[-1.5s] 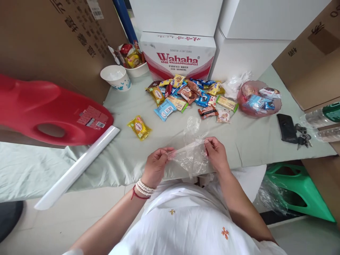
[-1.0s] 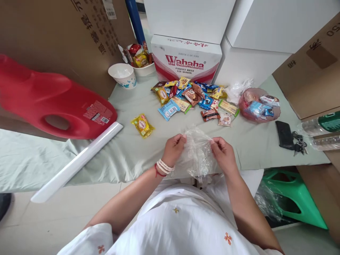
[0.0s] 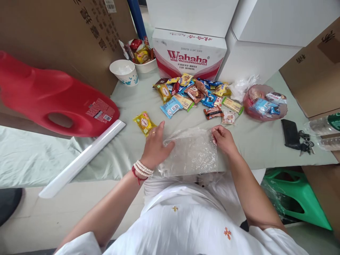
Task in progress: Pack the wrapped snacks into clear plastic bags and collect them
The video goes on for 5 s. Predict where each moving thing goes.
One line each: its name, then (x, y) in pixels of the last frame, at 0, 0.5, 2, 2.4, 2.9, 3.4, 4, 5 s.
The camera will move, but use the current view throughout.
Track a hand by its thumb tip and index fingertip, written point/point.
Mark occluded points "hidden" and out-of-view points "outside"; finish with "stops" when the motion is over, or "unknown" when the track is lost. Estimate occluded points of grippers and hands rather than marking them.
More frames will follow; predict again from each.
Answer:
clear plastic bag: (192, 152) (192, 145) (189, 150) (192, 146) (189, 136) (191, 133) (186, 140) (197, 137)
light blue snack packet: (172, 107) (172, 107) (172, 107) (172, 107) (172, 107) (193, 138) (191, 140) (197, 138)
left hand: (176, 141)/(169, 124) (171, 120)/(164, 119) (174, 177)/(178, 161) (168, 153)/(170, 155) (161, 116)/(165, 110) (190, 146)/(198, 141) (159, 131)/(164, 133) (195, 139)/(188, 130)
right hand: (211, 130)/(213, 132) (219, 127)/(220, 130) (204, 167)/(202, 148) (218, 157)/(211, 155) (213, 123)/(208, 116) (197, 122)/(194, 122) (200, 146)/(187, 141) (206, 133)/(207, 129)

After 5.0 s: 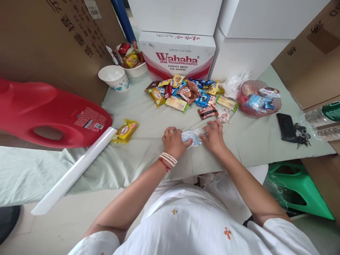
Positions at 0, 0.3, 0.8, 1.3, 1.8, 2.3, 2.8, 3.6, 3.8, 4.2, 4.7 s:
clear plastic bag: (192, 138) (187, 137) (257, 107) (253, 100) (250, 100) stops
light blue snack packet: (192, 139) (187, 137) (257, 108) (253, 100) (250, 100) stops
clear plastic bag: hidden hidden hidden hidden hidden hidden (213, 99) (199, 129) (210, 124) (193, 129) (190, 134)
crumpled plastic bag: hidden hidden hidden hidden hidden hidden hidden (184, 136) (179, 130) (188, 142) (188, 142)
left hand: (191, 140)/(183, 132) (189, 140)/(184, 138) (182, 151)/(181, 148) (172, 157)/(175, 158) (173, 160)/(176, 161) (174, 160)/(177, 162) (176, 154)/(178, 156) (189, 135)/(186, 129) (185, 131)/(181, 122) (192, 139)/(192, 140) (189, 133)/(187, 137)
right hand: (202, 133)/(203, 129) (194, 143)/(187, 140) (256, 120)/(261, 110) (262, 107)/(262, 108) (279, 102)/(276, 95) (247, 89)/(244, 86) (215, 104)/(216, 105) (201, 133)/(204, 135) (212, 127)/(215, 129) (193, 133)/(197, 135) (193, 130)/(196, 136)

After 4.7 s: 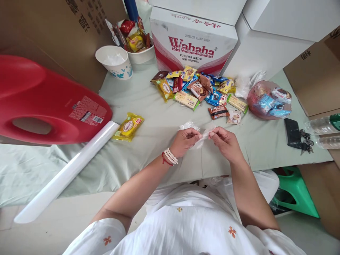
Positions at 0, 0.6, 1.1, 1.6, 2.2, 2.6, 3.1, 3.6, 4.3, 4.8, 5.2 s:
clear plastic bag: (205, 136) (203, 130) (218, 145) (217, 138) (204, 134) (203, 137) (204, 137) (213, 140) (188, 138) (199, 135) (193, 134)
left hand: (205, 136)/(200, 139) (194, 125)/(191, 131) (202, 139)/(194, 143) (215, 150)/(207, 146) (202, 135)/(198, 140) (194, 125)/(189, 130) (196, 135)/(195, 132) (209, 138)/(204, 141) (159, 134)/(151, 135) (173, 143)/(177, 132) (180, 144)/(179, 132)
right hand: (210, 133)/(210, 138) (217, 134)/(217, 136) (238, 135)/(238, 136) (214, 129)/(216, 128) (209, 133)/(211, 132) (221, 133)/(221, 137) (218, 136)/(218, 139) (228, 139)/(224, 136) (210, 129)/(211, 133) (224, 117)/(221, 119) (147, 59)/(140, 48)

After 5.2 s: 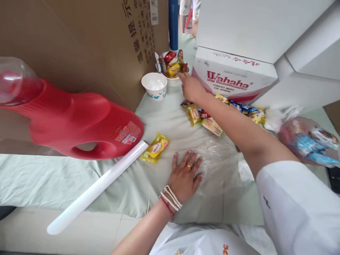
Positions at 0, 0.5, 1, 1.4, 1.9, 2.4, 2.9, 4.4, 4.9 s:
clear plastic bag: (218, 166) (213, 164) (216, 177) (222, 189) (205, 186) (210, 190) (210, 195) (210, 190) (211, 188)
brown snack packet: (227, 119) (227, 119) (227, 119) (234, 113) (218, 176) (199, 178) (202, 179) stops
white bowl of snacks: (173, 71) (172, 82) (181, 111) stops
left hand: (202, 175)/(203, 160) (203, 176)/(204, 161) (198, 178)/(201, 168) (202, 190)/(206, 176) (191, 186)/(191, 169) (190, 192)/(191, 175) (189, 223)/(196, 215) (187, 167)/(189, 166) (184, 168)/(186, 165)
right hand: (185, 88)/(180, 78) (179, 98)/(174, 97) (200, 122)/(195, 120) (234, 116)/(237, 112) (233, 187)/(221, 176) (217, 196)/(206, 184) (243, 210)/(235, 208) unknown

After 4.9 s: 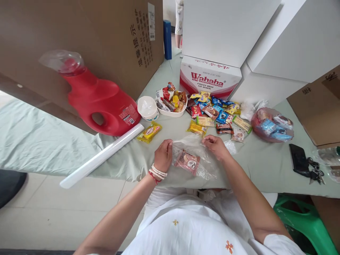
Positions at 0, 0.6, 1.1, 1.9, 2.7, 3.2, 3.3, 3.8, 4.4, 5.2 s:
clear plastic bag: (193, 159) (189, 158) (189, 155) (183, 154) (184, 152) (183, 159) (183, 159) (183, 160) (194, 156) (268, 127)
brown snack packet: (188, 161) (188, 161) (189, 159) (185, 158) (187, 158) (185, 159) (185, 158) (185, 158) (192, 156) (267, 127)
left hand: (171, 143)/(173, 143) (167, 144)/(165, 139) (175, 164)/(179, 164) (170, 163)/(172, 163) (166, 150)/(160, 134) (163, 160)/(173, 157) (162, 171)/(170, 171) (168, 169)/(164, 172) (186, 156)/(183, 147) (183, 161)/(180, 161)
right hand: (200, 141)/(202, 142) (207, 171)/(203, 171) (199, 153)/(196, 153) (191, 162)/(185, 151) (185, 137)/(181, 134) (193, 165)/(185, 159) (196, 166)/(186, 160) (195, 168)/(186, 161) (202, 150)/(203, 146) (268, 133)/(274, 125)

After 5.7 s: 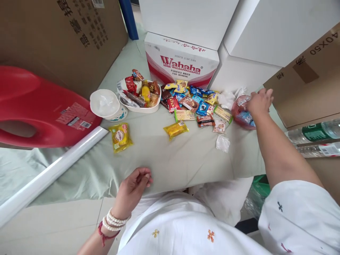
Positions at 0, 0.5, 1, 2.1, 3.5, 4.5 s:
clear plastic bag: hidden (225, 95) (191, 150) (189, 165) (184, 162) (182, 163)
left hand: (152, 174)/(150, 174) (147, 176)/(148, 178) (188, 153)/(185, 154) (183, 160)/(174, 166) (181, 169)/(176, 166) (170, 152)/(170, 159)
right hand: (251, 97)/(252, 97) (222, 97)/(222, 99) (195, 152)/(194, 152) (199, 153)/(198, 155) (203, 159)/(196, 160) (206, 153)/(200, 154)

